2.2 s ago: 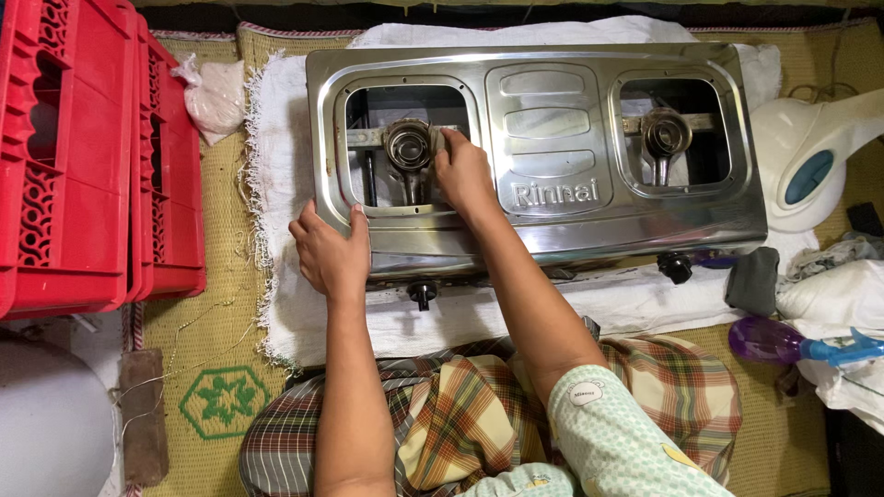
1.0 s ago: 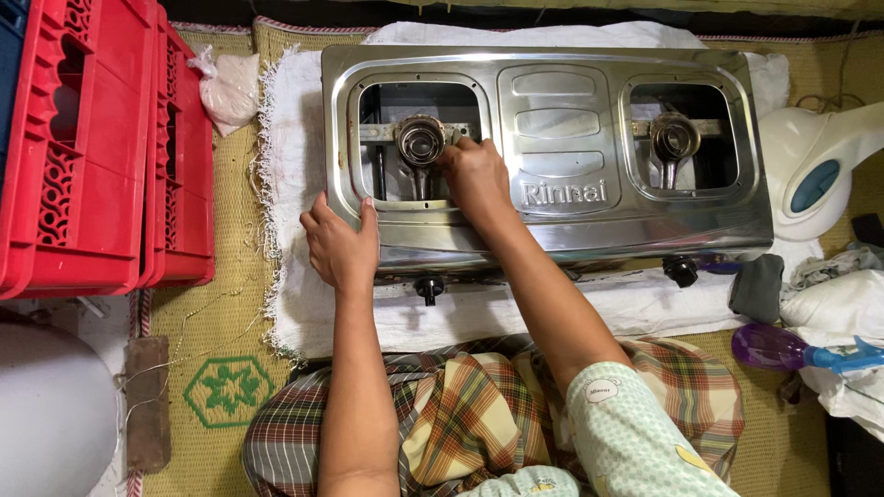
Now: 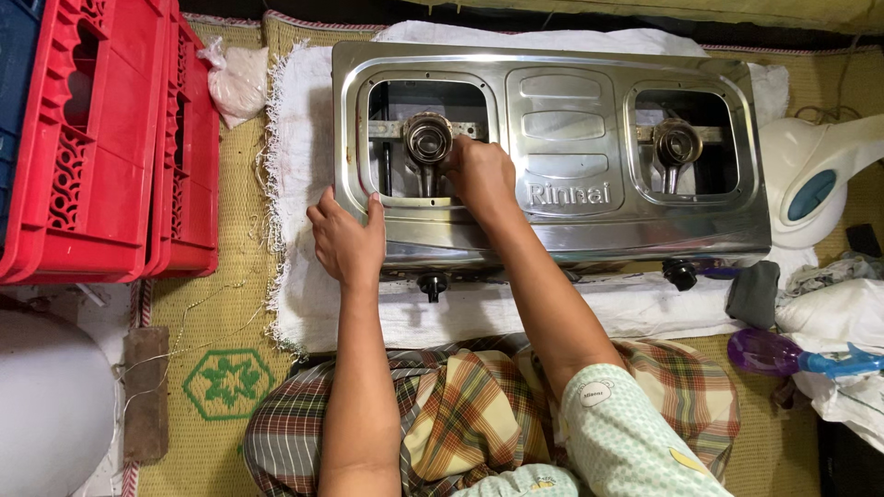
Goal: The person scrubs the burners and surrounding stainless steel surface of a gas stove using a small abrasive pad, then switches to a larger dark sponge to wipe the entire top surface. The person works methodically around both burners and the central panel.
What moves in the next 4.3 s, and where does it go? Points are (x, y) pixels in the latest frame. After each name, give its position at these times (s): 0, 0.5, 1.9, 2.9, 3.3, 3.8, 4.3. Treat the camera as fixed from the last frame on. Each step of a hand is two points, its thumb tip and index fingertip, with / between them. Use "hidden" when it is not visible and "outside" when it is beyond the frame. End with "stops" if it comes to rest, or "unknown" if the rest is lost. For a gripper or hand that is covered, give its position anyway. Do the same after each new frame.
small grey-green abrasive pad: (428, 163) (415, 172) hidden hidden (401, 122) (427, 122) (452, 121)
right hand: (450, 168)/(455, 159) (424, 183)/(417, 178) (406, 177)/(413, 172) (415, 185)/(417, 183) (420, 120)/(399, 118) (453, 112)/(450, 110) (463, 121)/(457, 116)

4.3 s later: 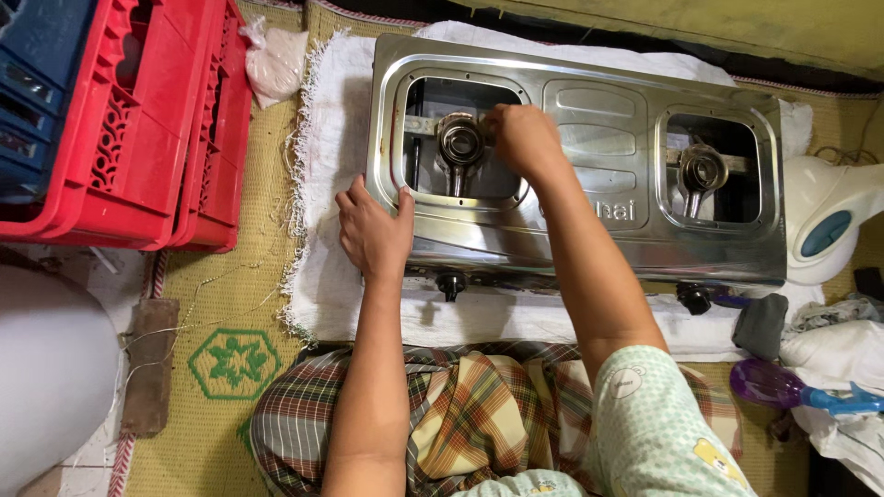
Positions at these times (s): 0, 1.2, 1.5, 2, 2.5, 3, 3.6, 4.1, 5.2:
small grey-green abrasive pad: (486, 127) (494, 131) hidden hidden hidden hidden (432, 158) (434, 156) (491, 140)
right hand: (497, 128)/(491, 122) (501, 150)/(495, 149) (479, 124)/(485, 121) (412, 131)/(409, 129) (425, 142)/(417, 132) (421, 173)/(422, 168) (448, 179)/(434, 157) (448, 171)/(436, 157) (495, 143)/(495, 134)

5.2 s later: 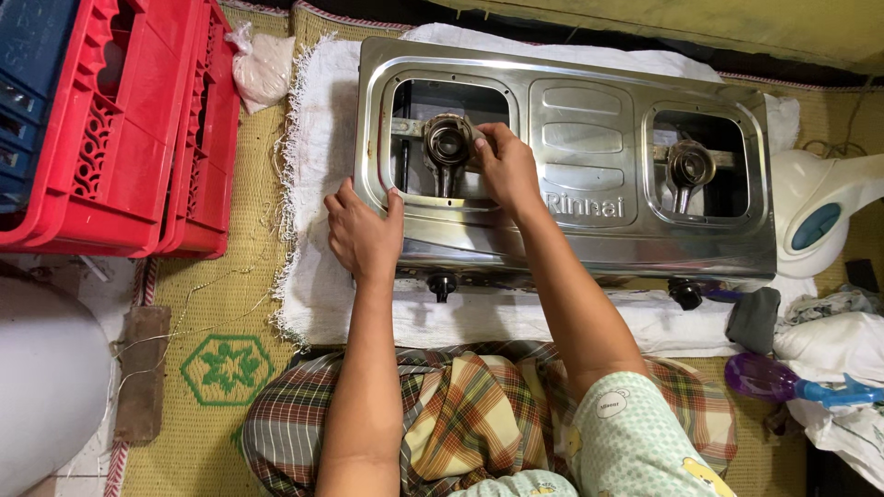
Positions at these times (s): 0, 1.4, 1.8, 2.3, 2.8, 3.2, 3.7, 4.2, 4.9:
small grey-green abrasive pad: (475, 137) (500, 133) (468, 143) (488, 125) (462, 150) (472, 132) (465, 115) (466, 111) (471, 111)
right hand: (479, 139)/(479, 131) (491, 136)/(508, 118) (463, 162)/(475, 125) (488, 138)/(497, 112) (470, 170)/(469, 143) (475, 148)/(485, 126) (468, 133)/(472, 117) (471, 124)/(468, 106) (476, 124)/(478, 117)

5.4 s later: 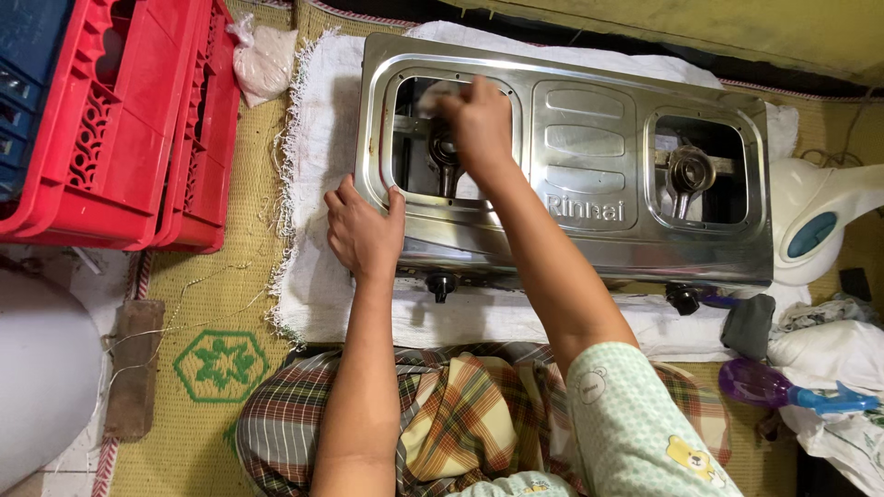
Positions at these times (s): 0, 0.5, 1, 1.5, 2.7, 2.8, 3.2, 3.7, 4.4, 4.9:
small grey-green abrasive pad: (437, 99) (426, 159) (482, 114) (491, 108) (428, 122) (412, 118) (408, 107) (410, 154) (381, 118) (389, 77)
left hand: (393, 191)/(343, 178) (391, 189)/(343, 178) (393, 192)/(344, 181) (394, 191)/(346, 180) (397, 189)/(347, 177) (396, 188)/(347, 176) (396, 190)/(348, 180) (392, 192)/(350, 181) (372, 186)/(352, 175) (375, 185)/(353, 175)
right hand: (445, 111)/(437, 100) (432, 171)/(429, 167) (486, 131)/(479, 120) (494, 119)/(495, 118) (439, 137)/(440, 133) (423, 132)/(424, 128) (413, 131)/(410, 128) (422, 173)/(421, 155) (395, 136)/(379, 124) (403, 91)/(389, 73)

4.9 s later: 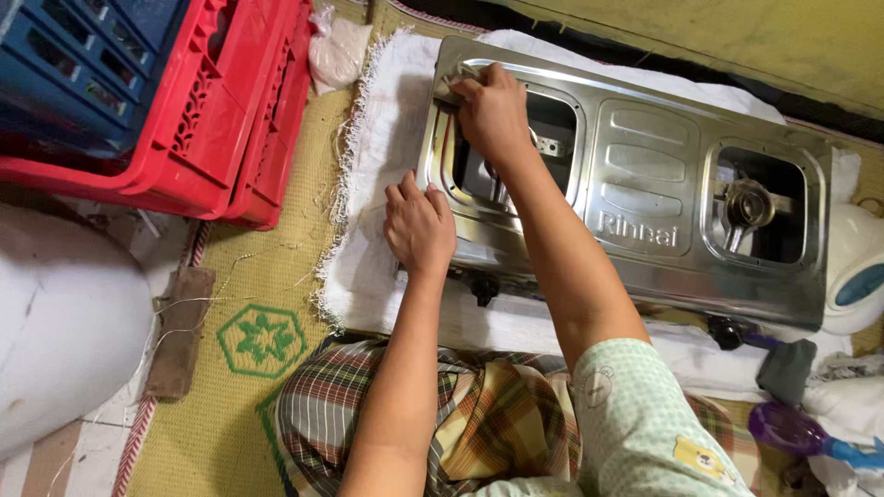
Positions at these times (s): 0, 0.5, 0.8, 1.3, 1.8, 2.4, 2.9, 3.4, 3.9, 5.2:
small grey-green abrasive pad: (454, 86) (442, 128) (454, 78) (448, 104) (439, 149) (450, 112) (459, 84) (455, 195) (439, 127) (479, 211)
left hand: (430, 187)/(409, 175) (431, 177)/(411, 172) (433, 179)/(413, 173) (434, 181)/(412, 176) (433, 177)/(412, 174) (423, 178)/(412, 170) (412, 177)/(414, 165) (412, 179)/(413, 166) (414, 178)/(413, 166) (421, 178)/(411, 167)
right hand: (466, 100)/(455, 82) (453, 149)/(442, 128) (467, 94)/(448, 81) (463, 118)/(446, 97) (448, 176)/(441, 162) (455, 131)/(445, 121) (463, 93)/(445, 85) (463, 217)/(447, 196) (438, 141)/(427, 131) (495, 228)/(482, 214)

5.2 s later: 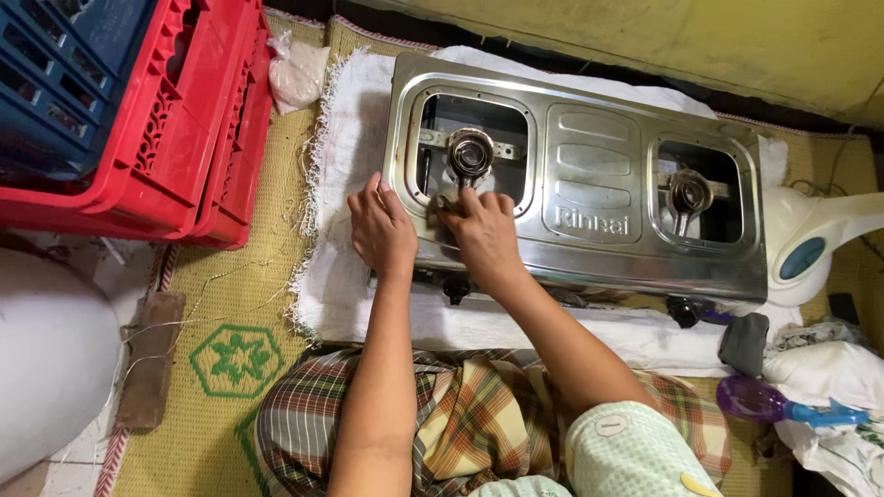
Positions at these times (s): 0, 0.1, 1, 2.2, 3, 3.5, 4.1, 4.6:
small grey-green abrasive pad: (442, 213) (463, 216) (542, 229) (548, 160) (547, 165) (549, 197) (522, 91) (428, 73)
left hand: (384, 184)/(375, 175) (383, 185)/(375, 176) (397, 195)/(369, 179) (403, 199)/(369, 182) (403, 199)/(370, 181) (406, 197)/(372, 179) stops
right hand: (458, 227)/(444, 215) (476, 232)/(462, 217) (547, 247)/(537, 235) (555, 175)/(542, 159) (555, 179)/(544, 165) (552, 210)/(544, 196) (529, 101)/(518, 88) (437, 82)/(423, 74)

